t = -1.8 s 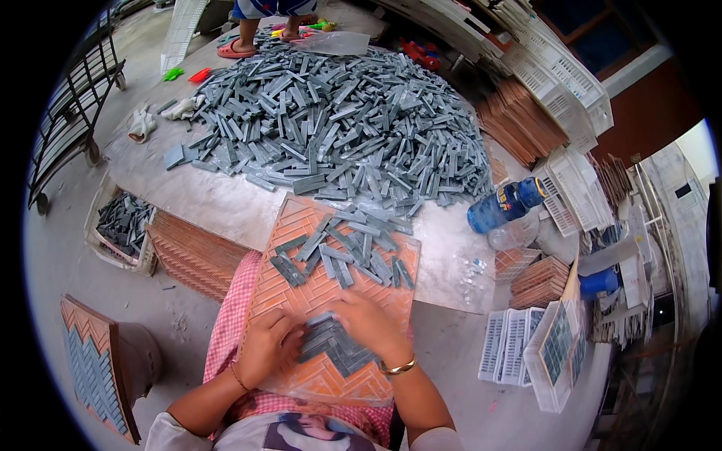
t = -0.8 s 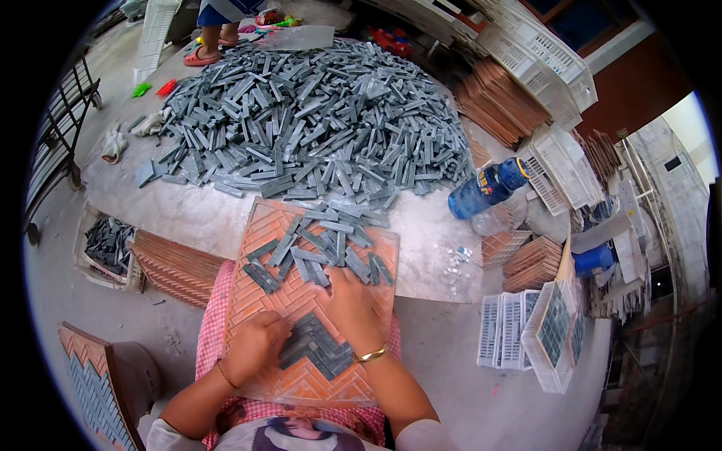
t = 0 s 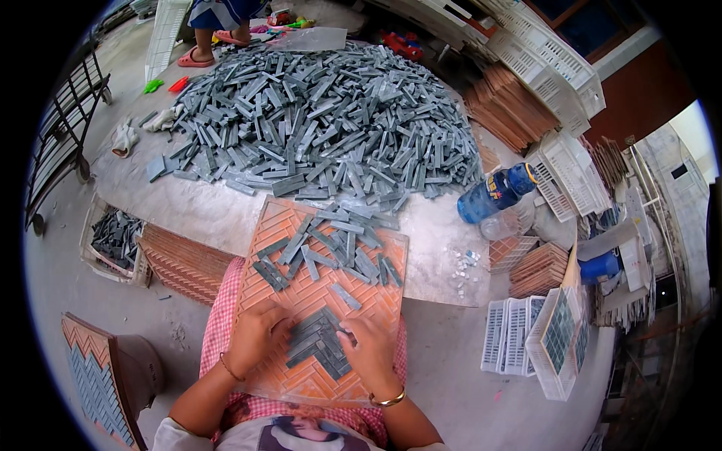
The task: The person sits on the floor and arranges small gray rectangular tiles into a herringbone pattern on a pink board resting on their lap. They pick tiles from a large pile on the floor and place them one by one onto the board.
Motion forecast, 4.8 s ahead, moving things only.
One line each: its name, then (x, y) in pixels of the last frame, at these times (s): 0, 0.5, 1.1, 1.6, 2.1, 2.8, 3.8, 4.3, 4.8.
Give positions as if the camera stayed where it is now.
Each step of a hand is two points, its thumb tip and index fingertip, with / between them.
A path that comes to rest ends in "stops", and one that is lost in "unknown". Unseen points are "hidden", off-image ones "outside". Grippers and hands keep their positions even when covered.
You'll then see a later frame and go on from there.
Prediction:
gray rectangular tile: (346, 297) (346, 297) (339, 301) (338, 306) (363, 297) (415, 299) (398, 299) (427, 301) (444, 302)
left hand: (289, 323)/(289, 317) (277, 316)/(278, 310) (308, 311)/(309, 304) (314, 310)/(323, 296) (333, 306)/(340, 294) (381, 317)/(380, 315) (371, 332)/(374, 322) (390, 324)/(391, 322) (402, 319)/(403, 319)
right hand: (339, 333)/(343, 324) (345, 321)/(348, 314) (346, 315)/(349, 307) (349, 312)/(347, 304) (367, 308)/(370, 298) (416, 313)/(420, 303) (400, 311)/(404, 304) (429, 313)/(434, 304) (445, 316)/(451, 305)

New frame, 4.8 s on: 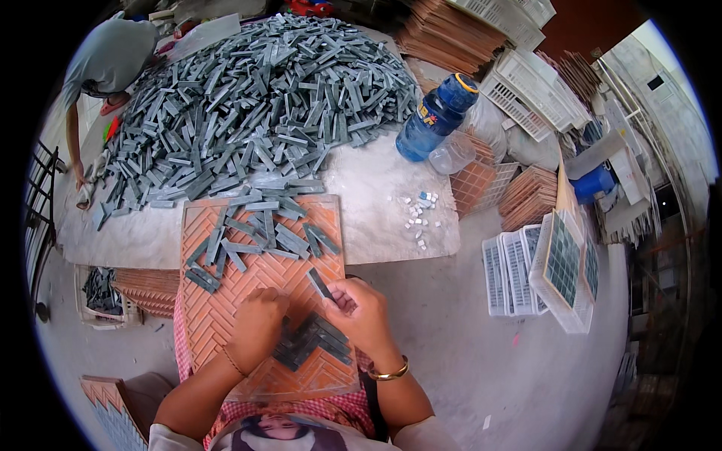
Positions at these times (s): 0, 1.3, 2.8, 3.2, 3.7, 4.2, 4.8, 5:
dark gray rectangular tile: hidden hidden (143, 327) (177, 337) (212, 333) (204, 308) hidden hidden
left hand: (280, 313)/(282, 312) (271, 299)/(269, 298) (142, 320)/(152, 323) (182, 347)/(188, 336) (204, 350)/(201, 329) (192, 326)/(184, 310) (214, 332)/(196, 292) (226, 355)/(205, 306)
right hand: (326, 301)/(329, 287) (335, 302)/(340, 288) (222, 316)/(216, 310) (275, 282)/(284, 277) (214, 347)/(210, 329) (212, 318)/(211, 305) (208, 284)/(208, 273) (186, 260)/(187, 247)

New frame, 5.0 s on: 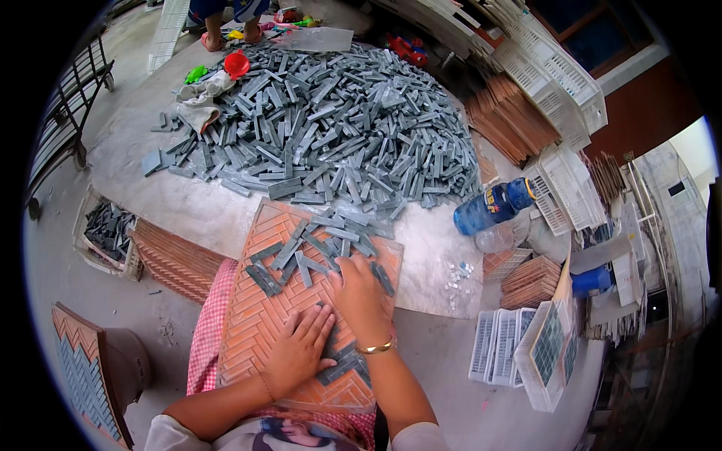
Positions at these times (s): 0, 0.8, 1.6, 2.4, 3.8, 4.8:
gray rectangular tile: (335, 268) (333, 319) (322, 317) hidden hidden hidden
gray rectangular tile: (303, 268) (303, 268) (303, 268) (303, 268) (293, 263) (329, 304)
left hand: (334, 365)/(330, 317) (307, 364)/(312, 327) (278, 335)/(281, 326) (294, 324)/(305, 312) (275, 322)/(284, 313) (280, 326)/(285, 316)
right hand: (335, 273)/(340, 262) (341, 328)/(342, 319) (324, 307)/(318, 290) (322, 317)/(327, 305) (299, 275)/(304, 264) (335, 315)/(337, 300)

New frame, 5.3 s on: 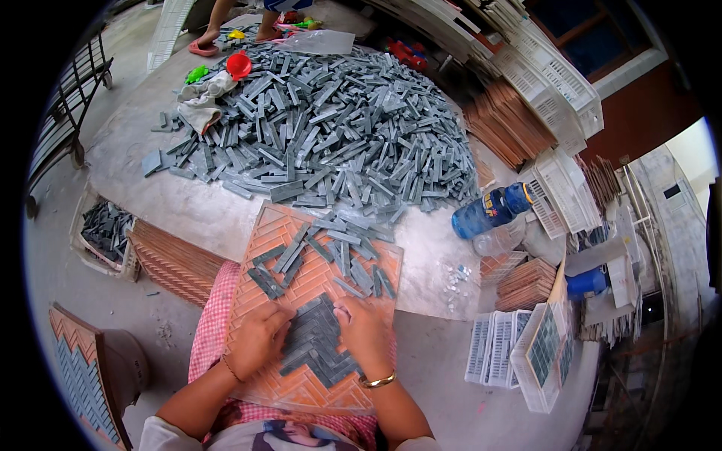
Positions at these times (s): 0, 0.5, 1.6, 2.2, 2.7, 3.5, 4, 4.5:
gray rectangular tile: (349, 289) (357, 290) (369, 325) (376, 327) (376, 327) (376, 327) (376, 327) hidden
gray rectangular tile: hidden hidden (391, 279) (410, 282) (399, 308) (399, 341) (402, 334) hidden
left hand: (287, 326)/(292, 316) (294, 327)/(299, 318) (321, 329)/(331, 320) (393, 344)/(399, 335) (350, 337)/(359, 325) (376, 363)/(387, 351) (380, 358)/(391, 339) (410, 294)/(419, 281)
right hand: (340, 313)/(342, 306) (367, 295)/(370, 289) (390, 332)/(381, 327) (409, 291)/(417, 280) (403, 320)/(409, 315) (408, 339)/(406, 332) (415, 321)/(414, 315) (428, 295)/(434, 289)

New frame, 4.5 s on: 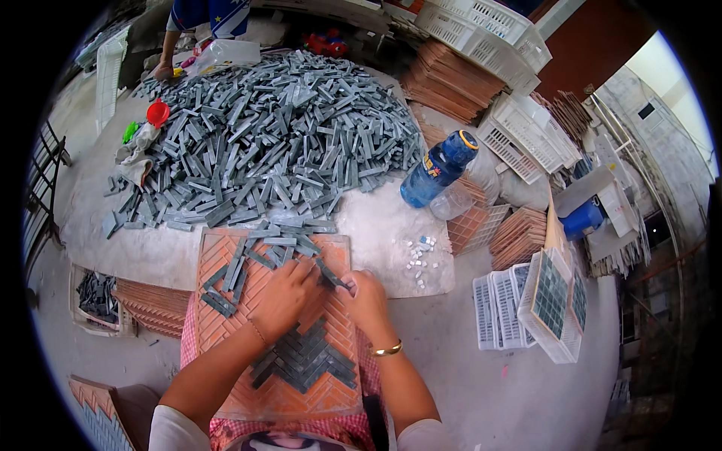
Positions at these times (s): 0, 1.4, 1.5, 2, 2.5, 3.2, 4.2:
gray rectangular tile: (332, 275) (344, 336) (351, 331) (351, 332) (338, 332) (334, 331) hidden
gray rectangular tile: (332, 271) (332, 271) (332, 271) (332, 271) (332, 271) (332, 271) (340, 329)
left hand: (308, 291)/(315, 275) (335, 339)/(344, 322) (331, 339)/(338, 317) (346, 381)/(347, 347) (335, 390)/(337, 354) (329, 376)/(330, 341) (311, 364)/(314, 330)
right hand: (340, 287)/(345, 280) (357, 344)/(358, 331) (362, 340)/(365, 329) (357, 341)/(362, 332) (346, 338)/(346, 331) (338, 337)/(340, 326) (334, 329)/(335, 317)

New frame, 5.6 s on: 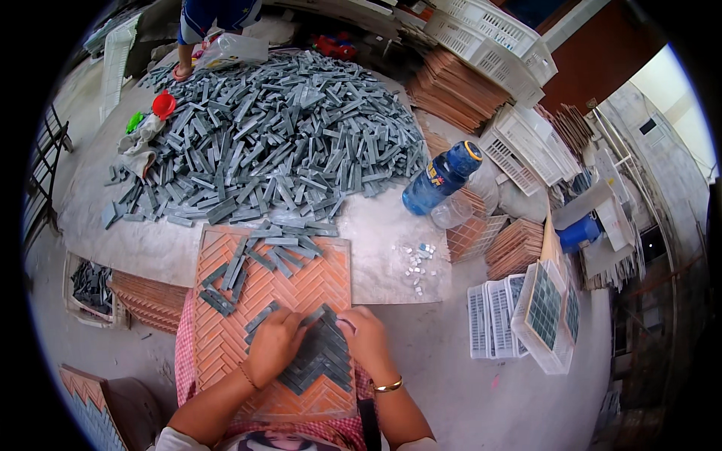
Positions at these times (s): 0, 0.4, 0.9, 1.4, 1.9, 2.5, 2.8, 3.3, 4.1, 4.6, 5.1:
gray rectangular tile: (280, 264) (280, 264) (280, 264) (269, 272) (319, 302) (318, 321) (333, 306) (323, 300) hidden hidden hidden
gray rectangular tile: (261, 259) (261, 259) (261, 259) (241, 260) (252, 266) (279, 290) (279, 290) (279, 290) (280, 299) hidden hidden
gray rectangular tile: hidden hidden hidden hidden (304, 245) (304, 245) (304, 245) (304, 245) (304, 249) (331, 295) (327, 292)
left hand: (304, 331)/(303, 318) (312, 337)/(309, 324) (293, 335)/(302, 322) (245, 286)/(247, 275) (242, 270)/(246, 259) (315, 321)/(317, 302) (292, 308)/(294, 290) (325, 353)/(330, 326) (267, 304)/(265, 292) (289, 320)/(284, 310) (296, 321)/(298, 310)
right hand: (340, 322)/(341, 312) (331, 316)/(330, 304) (320, 291)/(322, 284) (277, 277)/(279, 267) (331, 307)/(327, 300) (327, 329)/(322, 321) (333, 313)/(337, 301) (335, 302)/(334, 289) (305, 256)/(306, 243) (334, 303)/(334, 291) (333, 301)/(332, 290)

